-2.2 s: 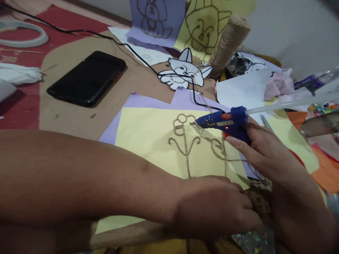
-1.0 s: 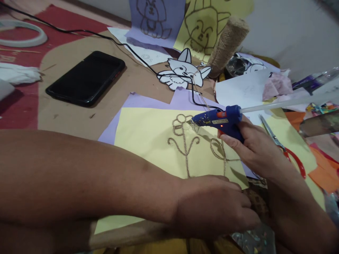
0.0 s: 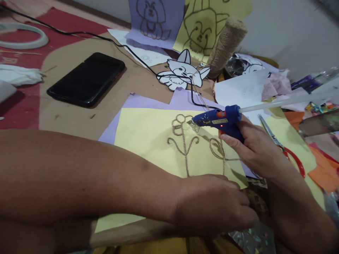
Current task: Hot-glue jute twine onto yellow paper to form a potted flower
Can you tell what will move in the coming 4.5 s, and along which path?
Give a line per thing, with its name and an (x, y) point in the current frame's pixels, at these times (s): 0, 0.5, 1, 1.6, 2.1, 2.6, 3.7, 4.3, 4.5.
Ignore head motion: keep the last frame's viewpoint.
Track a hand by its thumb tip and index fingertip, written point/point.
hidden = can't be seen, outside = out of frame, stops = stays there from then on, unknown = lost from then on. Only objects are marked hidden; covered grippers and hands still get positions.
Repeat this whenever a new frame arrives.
blue hot glue gun: (223, 120) (221, 119) (222, 119) (224, 120) (226, 121) (227, 121) (260, 94) (238, 94) (227, 99)
left hand: (237, 225)/(237, 225) (235, 224)/(235, 225) (236, 223)/(236, 226) (237, 224)/(237, 227) (237, 228)/(237, 229) (235, 227)/(236, 228) (241, 232)/(237, 228) (270, 239)/(259, 235) (270, 224)/(266, 227)
right hand: (221, 135)/(217, 122) (220, 134)/(215, 120) (221, 134)/(216, 121) (223, 135)/(217, 122) (224, 136)/(220, 126) (226, 135)/(221, 125) (264, 105)/(246, 106) (238, 99)/(231, 110) (230, 102)/(228, 110)

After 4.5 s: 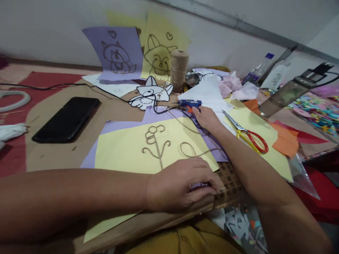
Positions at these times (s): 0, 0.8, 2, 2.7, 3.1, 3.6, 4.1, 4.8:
loose strand of jute twine: (191, 151) (176, 121) (167, 135) (164, 133) (164, 134) (166, 133) stops
left hand: (218, 190)/(219, 194) (168, 118)/(165, 122) (149, 137)/(159, 134) stops
right hand: (193, 107)/(196, 114) (178, 126)/(180, 128) (168, 134)/(169, 138) (168, 136)/(163, 138) (168, 136)/(162, 137) (168, 136)/(164, 135) (169, 136)/(167, 139) (166, 140)/(166, 140)

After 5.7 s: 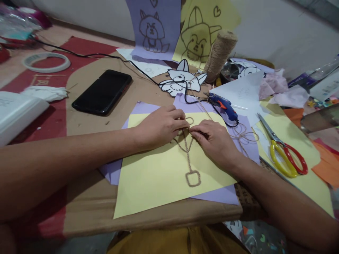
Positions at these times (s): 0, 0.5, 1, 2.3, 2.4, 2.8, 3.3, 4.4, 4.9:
blue hot glue gun: (224, 105) (224, 105) (224, 105) (224, 105) (224, 105) (222, 102) (253, 87) (238, 118) (227, 121)
loose strand of jute twine: (190, 128) (189, 130) (188, 130) (220, 126) (213, 122) (214, 126) (214, 126) (211, 131) (210, 132)
left hand: (182, 128)/(187, 128) (179, 125)/(187, 127) (179, 125)/(184, 126) (192, 121)/(189, 120) (192, 121)/(189, 120) (193, 121)/(189, 121) (193, 120)/(188, 119) (190, 118)/(187, 118) (189, 117)/(186, 118)
right hand: (191, 133)/(189, 133) (191, 141)/(187, 135) (193, 140)/(187, 138) (232, 115)/(229, 110) (229, 113)/(225, 119) (224, 107)/(229, 109) (240, 104)/(242, 97) (237, 135)/(230, 116) (227, 136)/(221, 119)

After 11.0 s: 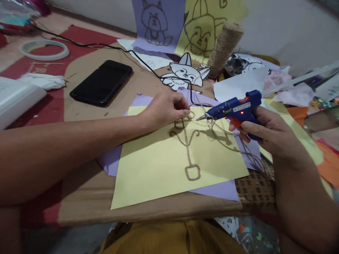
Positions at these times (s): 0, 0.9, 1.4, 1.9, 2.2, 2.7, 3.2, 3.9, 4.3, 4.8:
blue hot glue gun: (239, 111) (247, 101) (228, 101) (231, 102) stops
loose strand of jute twine: (210, 126) (214, 121) (213, 121) (202, 118) (195, 120) (193, 121) (193, 121) (193, 120) (192, 122) (195, 120)
left hand: (190, 114)/(188, 114) (189, 122)/(187, 121) (188, 124)/(187, 122) (188, 127)/(187, 126) (187, 128)/(187, 128) (187, 130)/(187, 130) (187, 130)/(186, 131) (187, 130)/(187, 130) (187, 130)/(187, 130) (188, 123)/(186, 123)
right hand: (240, 123)/(235, 120) (249, 101)/(249, 105) (232, 99)/(233, 106) (207, 115)/(197, 115) (205, 124)/(191, 125) (206, 124)/(190, 124) (204, 125)/(189, 125) (206, 125)/(191, 123) (205, 125)/(190, 126) (208, 123)/(196, 123)

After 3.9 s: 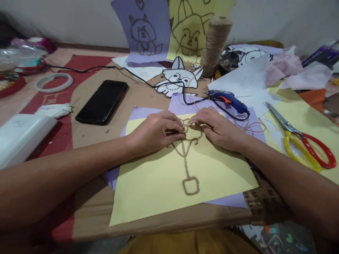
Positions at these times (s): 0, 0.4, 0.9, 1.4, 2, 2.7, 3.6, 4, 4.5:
blue hot glue gun: (228, 99) (228, 99) (228, 99) (228, 99) (228, 99) (228, 99) (228, 99) (228, 99) (255, 75)
loose strand of jute twine: (190, 125) (190, 127) (193, 125) (192, 128) (190, 128) (190, 127) (198, 114) (208, 122) (208, 123)
left hand: (184, 136)/(185, 136) (185, 136)/(185, 136) (185, 129)/(183, 129) (185, 129)/(182, 130) (185, 131)/(183, 133) (185, 132)/(183, 133) (187, 127)/(183, 127) stops
right hand: (205, 128)/(188, 128) (204, 128)/(188, 131) (207, 126)/(193, 127) (209, 129)/(193, 130) (207, 131)/(186, 129) (205, 131)/(189, 132) (207, 118)/(204, 115) (236, 98)/(241, 95) (251, 91)/(258, 86)

